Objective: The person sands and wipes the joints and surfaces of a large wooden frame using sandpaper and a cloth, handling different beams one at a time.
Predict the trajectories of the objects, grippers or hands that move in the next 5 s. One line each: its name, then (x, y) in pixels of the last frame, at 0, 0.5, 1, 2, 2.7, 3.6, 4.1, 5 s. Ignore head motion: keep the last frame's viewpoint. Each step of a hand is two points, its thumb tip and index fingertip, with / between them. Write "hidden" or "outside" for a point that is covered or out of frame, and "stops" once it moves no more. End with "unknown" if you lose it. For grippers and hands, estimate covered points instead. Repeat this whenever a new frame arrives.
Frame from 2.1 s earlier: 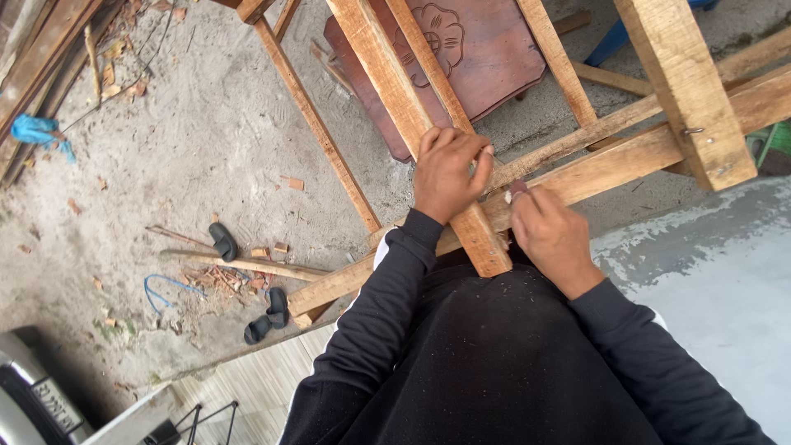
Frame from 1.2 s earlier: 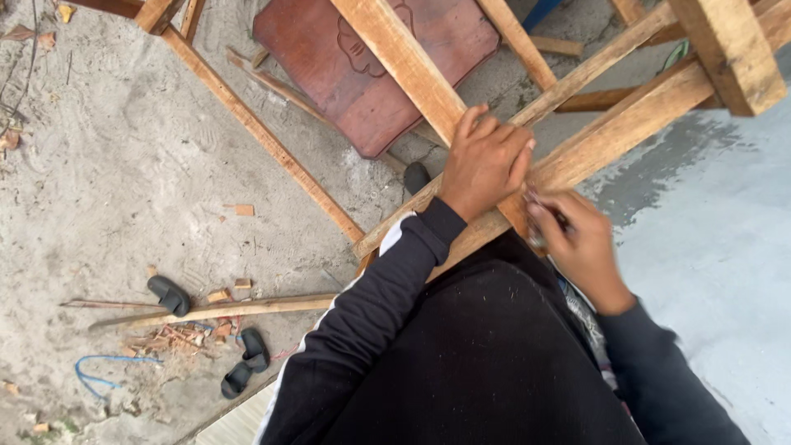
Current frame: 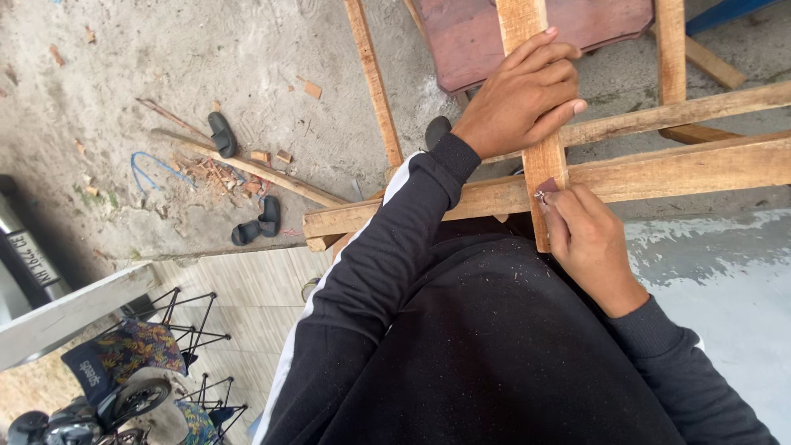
small folded maroon sandpaper with white backing: (546, 192) (540, 175) (504, 180) (441, 193) (435, 188) (406, 203) hidden hidden
left hand: (584, 105)/(572, 104) (416, 178)/(418, 176) (385, 190)/(387, 191) (366, 209)/(370, 199) (336, 195)/(340, 194) (315, 187)/(321, 188) (315, 185)/(324, 187) (327, 195)/(335, 192)
right hand: (546, 204)/(549, 203) (538, 190)/(542, 185) (502, 189)/(505, 205) (449, 208)/(444, 207) (424, 194)/(434, 179) (380, 212)/(407, 188) (393, 216)/(413, 189) (393, 206)/(413, 203)

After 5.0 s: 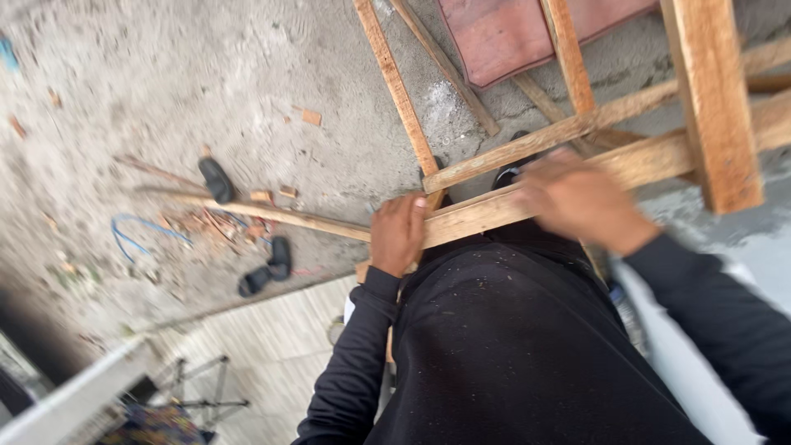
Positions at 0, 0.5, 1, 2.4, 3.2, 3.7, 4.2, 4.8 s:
small folded maroon sandpaper with white backing: hidden (604, 158) (644, 184) (580, 217) (539, 228) (437, 256) (430, 254) (507, 235)
left hand: (417, 202)/(418, 199) (470, 222)/(478, 197) (473, 225)/(485, 193) (487, 224)/(511, 195) (486, 225)/(511, 196) stops
right hand: (517, 195)/(531, 190) (615, 169)/(618, 166) (647, 187)/(635, 209) (566, 221)/(548, 223) (537, 222)/(525, 228) (435, 252)/(439, 256) (423, 259)/(426, 262) (511, 232)/(510, 232)

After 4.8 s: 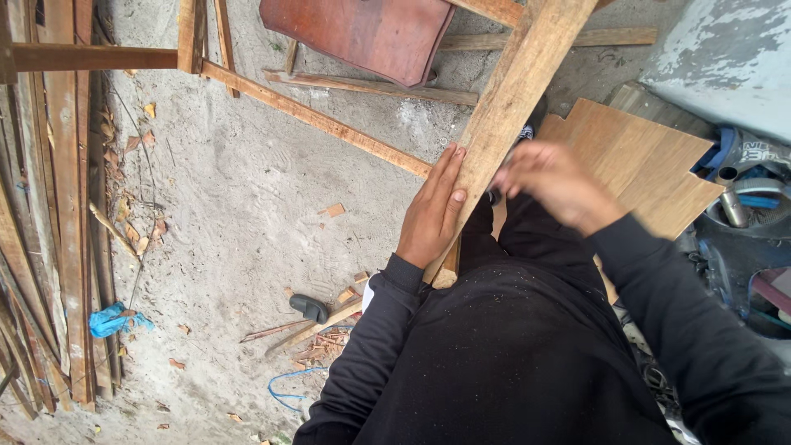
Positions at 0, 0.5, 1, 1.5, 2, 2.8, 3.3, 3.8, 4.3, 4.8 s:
small folded maroon sandpaper with white backing: (502, 177) (584, 35) (569, 60) (635, 7) outside outside outside outside outside outside
left hand: (462, 187)/(459, 149) (479, 177)/(479, 134) (525, 111)/(522, 60) (527, 103)/(522, 51) outside outside outside outside outside outside
right hand: (502, 172)/(503, 172) (576, 43)/(569, 51) (558, 74)/(548, 87) (625, 40)/(626, 41) outside outside outside outside outside outside

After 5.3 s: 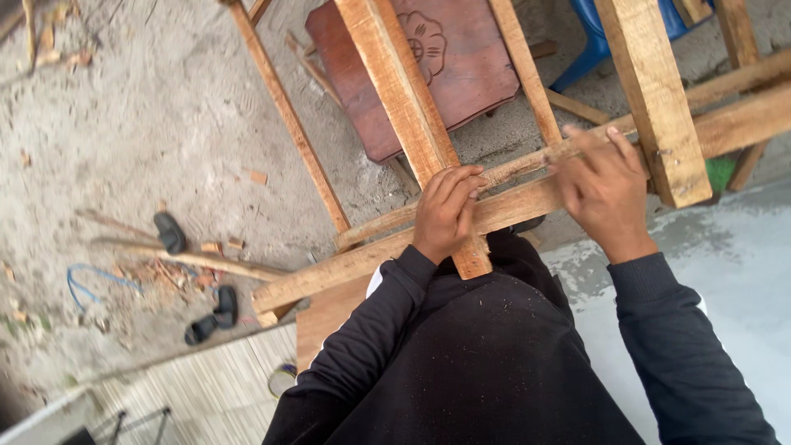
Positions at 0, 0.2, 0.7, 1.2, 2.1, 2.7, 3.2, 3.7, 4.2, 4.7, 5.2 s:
small folded maroon sandpaper with white backing: (555, 158) (542, 175) (519, 181) (543, 180) (720, 156) outside outside (770, 121) (785, 120) outside outside
left hand: (474, 192)/(483, 183) (472, 189)/(481, 178) (468, 190)/(481, 176) (485, 192)/(494, 184) (708, 126)/(717, 75) (718, 104)/(716, 57) (728, 93)/(721, 47) (783, 103)/(781, 88) (777, 103)/(774, 103) (778, 98)/(776, 97) (770, 100)/(765, 102)
right hand: (555, 164)/(566, 166) (542, 180)/(545, 175) (510, 189)/(510, 193) (544, 186)/(547, 182) (726, 164)/(719, 165) outside outside (750, 142)/(751, 146) (777, 129)/outside outside outside

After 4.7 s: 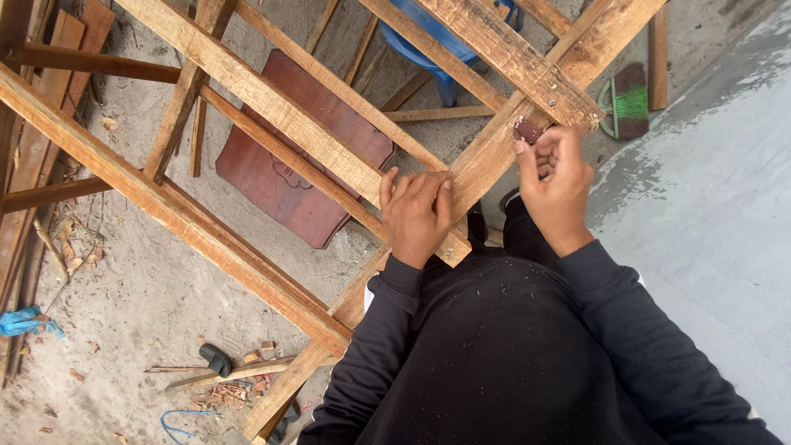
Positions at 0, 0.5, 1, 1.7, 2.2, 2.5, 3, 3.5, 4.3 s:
small folded maroon sandpaper with white backing: (528, 130) (512, 173) (471, 220) (477, 211) (466, 218) (543, 145) (528, 151) (473, 156) (451, 174)
left hand: (445, 182)/(450, 177) (447, 181)/(452, 178) (452, 182)/(453, 180) (453, 180)/(454, 176) (449, 182)/(452, 176) (458, 189)/(454, 182) (447, 183)/(450, 180) (437, 179)/(437, 170) (399, 176)/(404, 158)
right hand: (519, 142)/(536, 146) (511, 164)/(511, 180) (476, 217)/(475, 228) (488, 207)/(478, 207) (468, 222)/(466, 230) (540, 144)/(525, 155) (530, 152)/(522, 163) (473, 162)/(471, 142) (456, 172)/(460, 176)

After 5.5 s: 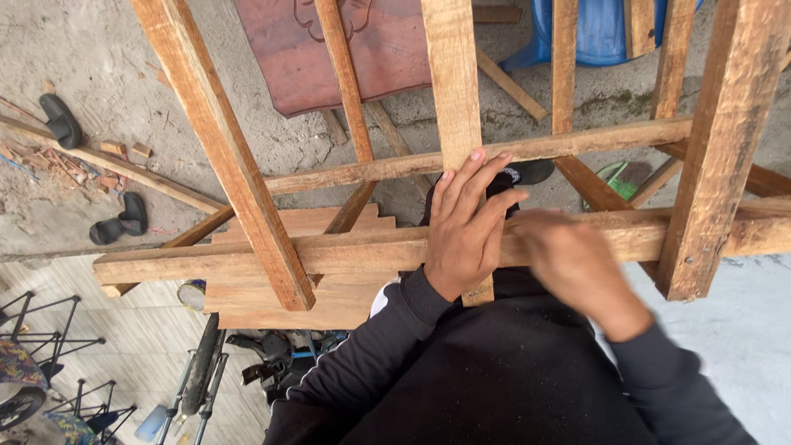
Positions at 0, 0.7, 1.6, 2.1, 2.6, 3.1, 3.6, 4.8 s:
small folded maroon sandpaper with white backing: (517, 226) (567, 218) (563, 221) (561, 222) (565, 225) (552, 215) (546, 219) (505, 219)
right hand: (519, 234)/(516, 227) (558, 228)/(561, 230) (521, 232)/(523, 232) (557, 208)/(557, 194) (549, 239)/(557, 222) (555, 201)/(548, 213) (541, 224)/(549, 221) (511, 233)/(512, 230)

